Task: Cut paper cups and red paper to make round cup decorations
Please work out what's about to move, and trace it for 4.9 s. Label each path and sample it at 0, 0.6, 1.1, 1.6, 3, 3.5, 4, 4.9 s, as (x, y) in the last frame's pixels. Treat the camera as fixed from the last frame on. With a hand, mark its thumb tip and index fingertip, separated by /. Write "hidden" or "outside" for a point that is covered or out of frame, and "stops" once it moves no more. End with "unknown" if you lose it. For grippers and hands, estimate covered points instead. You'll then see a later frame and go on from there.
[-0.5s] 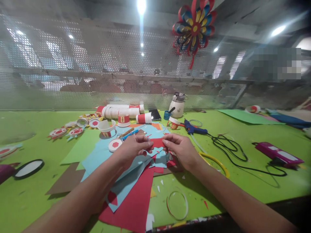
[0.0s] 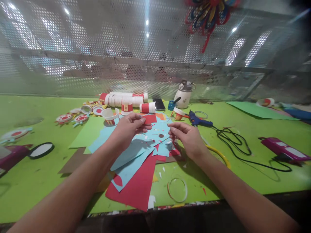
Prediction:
large scissors with red and yellow handles: (212, 151) (199, 150) (204, 148) (196, 137) (173, 144) (174, 145) stops
small red paper piece: (150, 119) (124, 100) (120, 96) (136, 103) (147, 113) stops
left hand: (147, 120)/(143, 119) (124, 103)/(119, 104) (119, 100)/(115, 101) (134, 106)/(131, 106) (145, 116)/(144, 117) (146, 116)/(143, 118) stops
right hand: (170, 128)/(168, 127) (209, 159)/(198, 147) (208, 151)/(202, 143) (188, 141)/(187, 132) (169, 150)/(163, 144) unknown

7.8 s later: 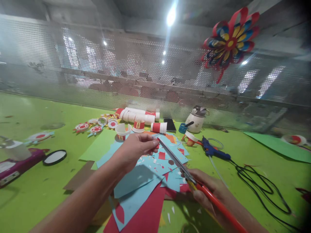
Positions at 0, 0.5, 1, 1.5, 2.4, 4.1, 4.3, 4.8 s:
right hand: (191, 190)/(181, 178) (196, 185)/(181, 182) (192, 188)/(181, 184) (192, 189)/(183, 185) (194, 191)/(186, 188) unknown

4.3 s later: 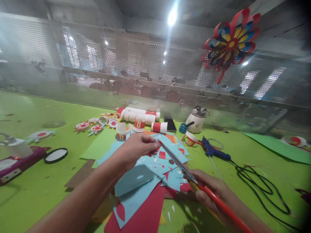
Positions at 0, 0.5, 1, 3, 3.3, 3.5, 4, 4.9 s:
right hand: (195, 190)/(185, 188) (195, 190)/(185, 187) (194, 191)/(185, 189) (190, 184)/(183, 176) unknown

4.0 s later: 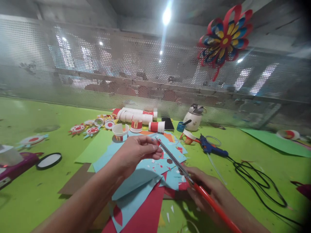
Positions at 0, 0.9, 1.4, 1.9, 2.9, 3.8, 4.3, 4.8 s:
large scissors with red and yellow handles: (194, 184) (193, 185) (193, 184) (193, 184) (193, 185) (191, 181) (203, 174) (206, 173)
small red paper piece: (159, 142) (157, 147) (157, 147) (156, 147) (156, 147) (155, 148) (148, 149) (138, 142)
left hand: (161, 147)/(157, 146) (159, 150)/(156, 148) (160, 149)/(157, 150) (158, 150)/(158, 151) (160, 151)/(158, 151) (156, 152)/(158, 151) (149, 153)/(148, 154) (141, 145)/(138, 146)
right hand: (187, 186)/(183, 187) (183, 188)/(176, 177) (184, 188)/(177, 179) (184, 189)/(177, 179) (184, 189)/(179, 184) (185, 189)/(185, 189) (200, 182)/(191, 170) (206, 175)/(205, 167)

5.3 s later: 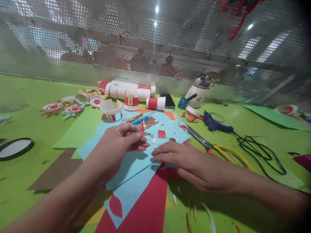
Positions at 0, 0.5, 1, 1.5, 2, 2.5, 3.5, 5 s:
large scissors with red and yellow handles: (210, 146) (210, 146) (210, 146) (210, 146) (210, 146) (210, 146) (210, 146) (222, 151)
small red paper piece: (142, 129) (148, 143) (147, 142) (148, 141) (147, 142) (148, 144) (148, 147) (167, 137)
left hand: (147, 133)/(142, 135) (152, 145)/(147, 147) (153, 144)/(146, 145) (154, 143)/(145, 145) (151, 145)/(145, 145) (153, 146)/(146, 145) (149, 147)/(146, 147) (172, 141)/(166, 144)
right hand: (174, 168)/(152, 164) (172, 162)/(161, 158) (168, 183)/(156, 162) (176, 160)/(167, 150) (158, 151)/(150, 146) (164, 139)/(160, 132) (171, 135)/(164, 130) (235, 162)/(220, 147)

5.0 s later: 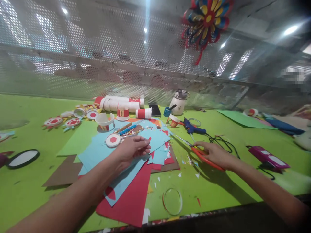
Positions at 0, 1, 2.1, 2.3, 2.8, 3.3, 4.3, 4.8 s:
large scissors with red and yellow handles: (194, 149) (182, 168) (182, 169) (182, 169) (182, 168) (184, 167) (182, 171) (180, 170)
small red paper piece: (149, 139) (149, 138) (149, 141) (149, 142) (146, 145) (147, 139) stops
left hand: (152, 142)/(148, 144) (150, 141)/(148, 142) (150, 144)/(148, 145) (150, 145)/(148, 145) (147, 147)/(146, 147) (148, 142)/(148, 142) stops
right hand: (202, 156)/(194, 146) (177, 178)/(177, 174) (176, 175)/(172, 178) (175, 175)/(172, 178) (175, 175)/(177, 182) (177, 177)/(178, 179) (176, 180)/(170, 175) (174, 178)/(170, 174)

